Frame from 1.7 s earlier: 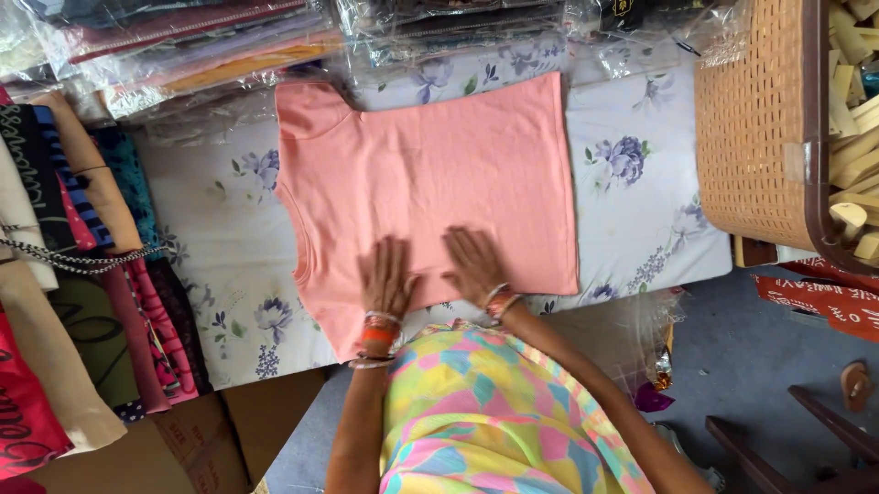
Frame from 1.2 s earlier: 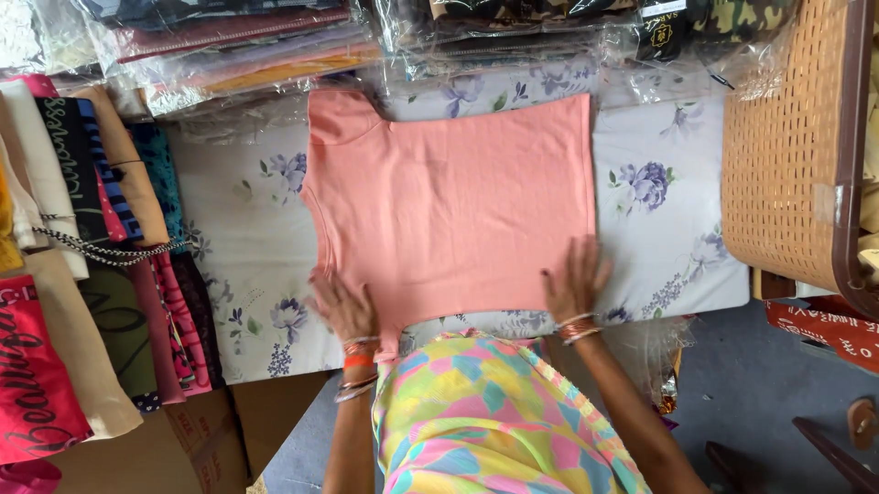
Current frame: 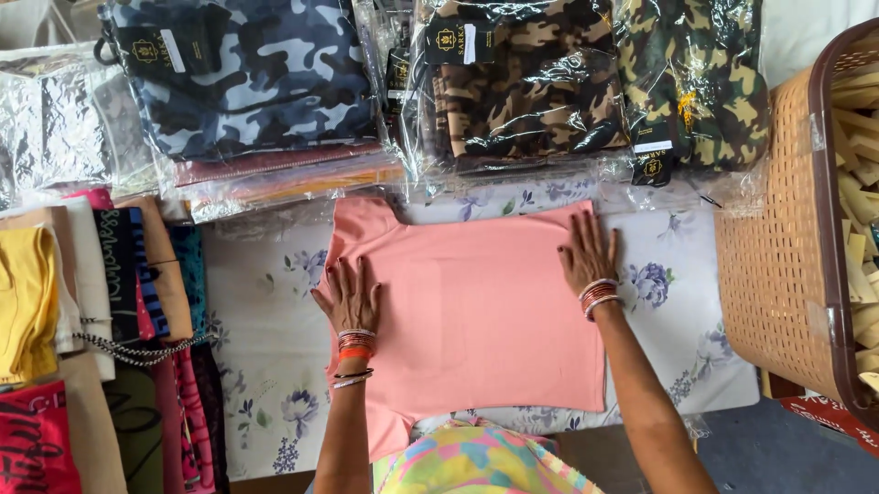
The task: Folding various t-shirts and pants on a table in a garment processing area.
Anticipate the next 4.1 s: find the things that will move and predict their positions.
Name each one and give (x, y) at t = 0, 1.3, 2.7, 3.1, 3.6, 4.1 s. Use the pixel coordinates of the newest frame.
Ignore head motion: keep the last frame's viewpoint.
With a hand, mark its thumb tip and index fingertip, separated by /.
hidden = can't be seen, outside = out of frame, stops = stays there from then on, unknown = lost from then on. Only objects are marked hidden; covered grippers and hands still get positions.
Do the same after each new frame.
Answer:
left hand: (378, 286)/(358, 258) (368, 282)/(334, 254) (413, 404)/(383, 374) (337, 391)/(316, 395) (343, 402)/(321, 406) (375, 437)/(361, 445)
right hand: (555, 246)/(569, 215) (555, 245)/(580, 212) (593, 381)/(622, 356) (559, 386)/(586, 355) (568, 401)/(596, 366) (576, 420)/(585, 396)

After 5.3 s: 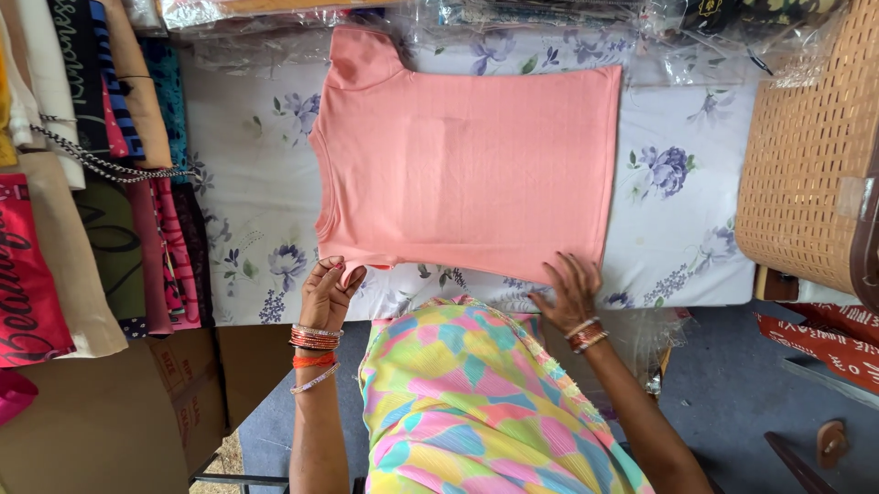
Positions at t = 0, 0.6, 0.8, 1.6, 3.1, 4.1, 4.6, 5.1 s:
pink Champion t-shirt: (464, 167) (464, 159) (467, 150) (477, 154) (468, 151) (468, 153) (466, 154) (483, 155)
left hand: (336, 268)/(338, 260) (334, 248)/(330, 243) (336, 199)/(338, 189) (357, 196)/(337, 179) (330, 239)/(320, 234) (323, 240)/(315, 236) (468, 261)/(467, 220) (423, 262)/(415, 222)
right hand: (529, 294)/(546, 263) (604, 259)/(593, 244) (600, 212)/(600, 207) (592, 190)/(606, 186) (598, 228)/(612, 224) (597, 239)/(609, 241) (478, 258)/(496, 216) (572, 244)/(604, 217)

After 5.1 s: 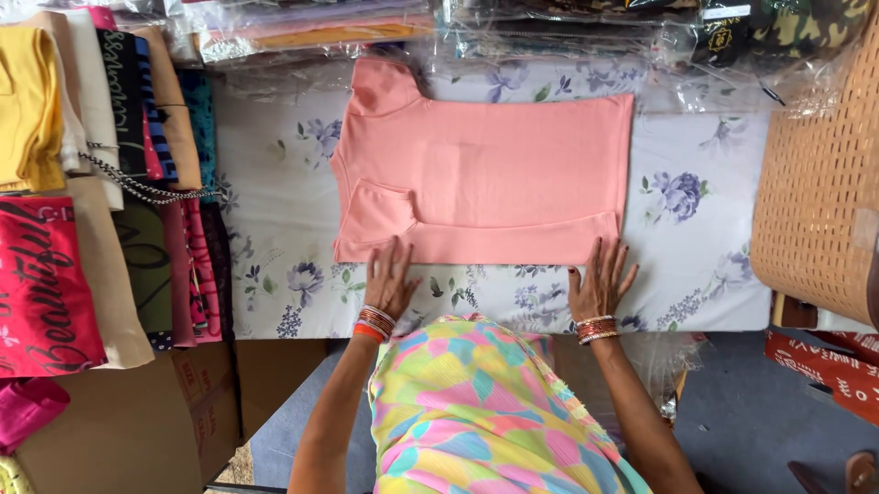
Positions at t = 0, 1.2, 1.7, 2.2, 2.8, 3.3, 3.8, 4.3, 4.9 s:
pink Champion t-shirt: (481, 178) (477, 173) (473, 177) (466, 199) (470, 200) (466, 200) (472, 199) (462, 201) (474, 201)
left hand: (423, 282)/(414, 243) (367, 98)/(342, 66) (367, 87)/(345, 76) (344, 174)/(340, 164) (341, 219)/(349, 212) (328, 229)/(332, 225) (377, 226)/(387, 215) (403, 178)/(386, 145) (370, 164)/(345, 129)
right hand: (570, 265)/(601, 238) (585, 133)/(577, 97) (577, 106)/(574, 91) (578, 169)/(579, 160) (573, 184)/(575, 175) (571, 189)/(574, 178) (573, 189)/(575, 177) (515, 182)/(531, 148) (572, 170)/(596, 135)

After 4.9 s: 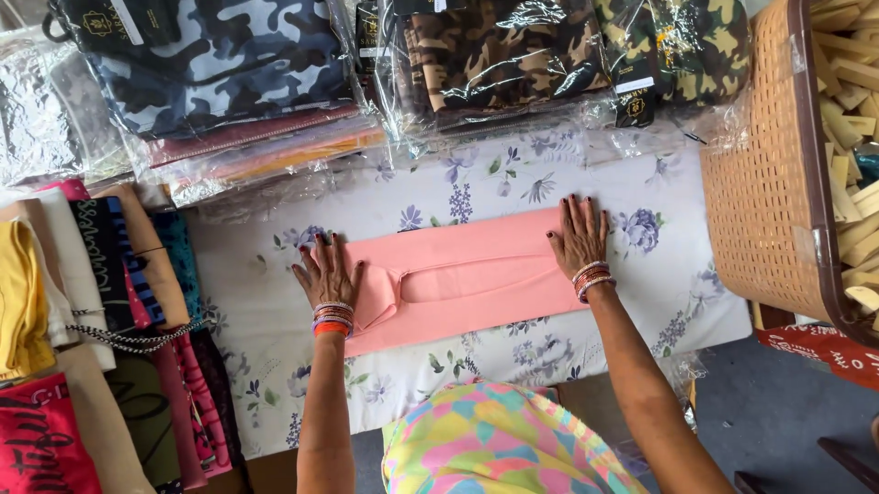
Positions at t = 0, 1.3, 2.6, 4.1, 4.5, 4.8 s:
pink Champion t-shirt: (464, 279) (457, 273) (388, 293) (394, 289) (420, 299) (424, 310)
left hand: (361, 262)/(333, 235) (444, 346)/(408, 325) (314, 362)/(339, 344) (358, 349)/(354, 331) (387, 363)/(388, 356) (410, 372)/(397, 368)
right hand: (549, 233)/(565, 199) (567, 240)/(581, 234) (383, 268)/(395, 250) (449, 304)/(473, 286) (483, 308)/(500, 284) (485, 312)/(497, 285)

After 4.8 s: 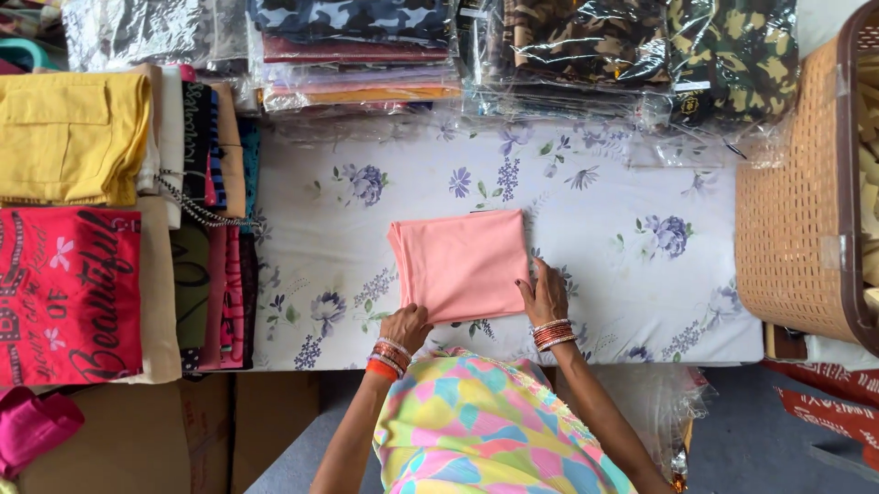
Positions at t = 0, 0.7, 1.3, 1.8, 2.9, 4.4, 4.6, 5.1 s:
pink Champion t-shirt: (461, 266) (464, 273) (465, 267) (461, 266) (440, 263) (199, 151) (135, 136) (126, 129)
left hand: (432, 325)/(420, 319) (437, 256)/(410, 229) (444, 268)/(423, 239) (414, 301)/(396, 280) (415, 279)/(447, 296) (152, 262)/(200, 249) (72, 179)/(128, 169) outside/(52, 90)
right hand: (517, 283)/(536, 259) (491, 255)/(509, 220) (488, 265)/(507, 230) (520, 277)/(543, 250) (454, 250)/(452, 244) (307, 178)/(239, 145) (244, 153)/(168, 116) (231, 116)/(161, 107)

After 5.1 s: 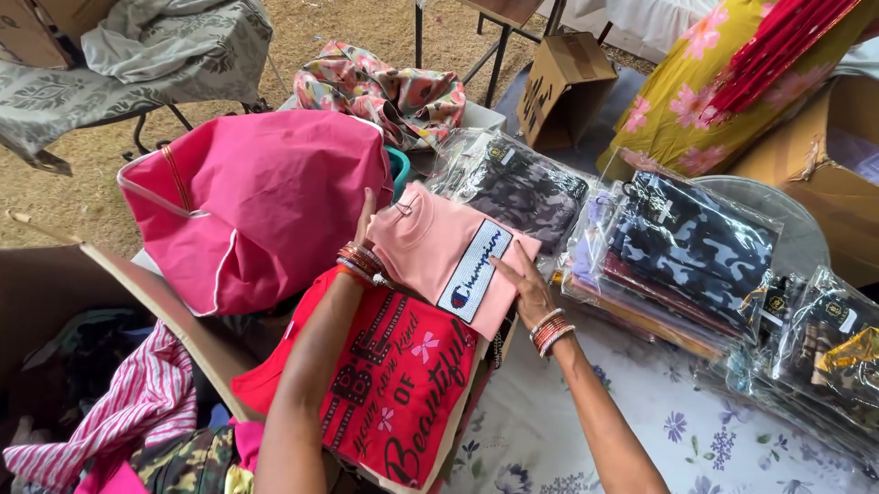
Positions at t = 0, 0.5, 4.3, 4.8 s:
pink Champion t-shirt: (450, 257) (452, 260) (431, 304) (431, 304)
left hand: (382, 195)/(421, 206) (388, 263)/(383, 237) (283, 483)/(269, 482) outside

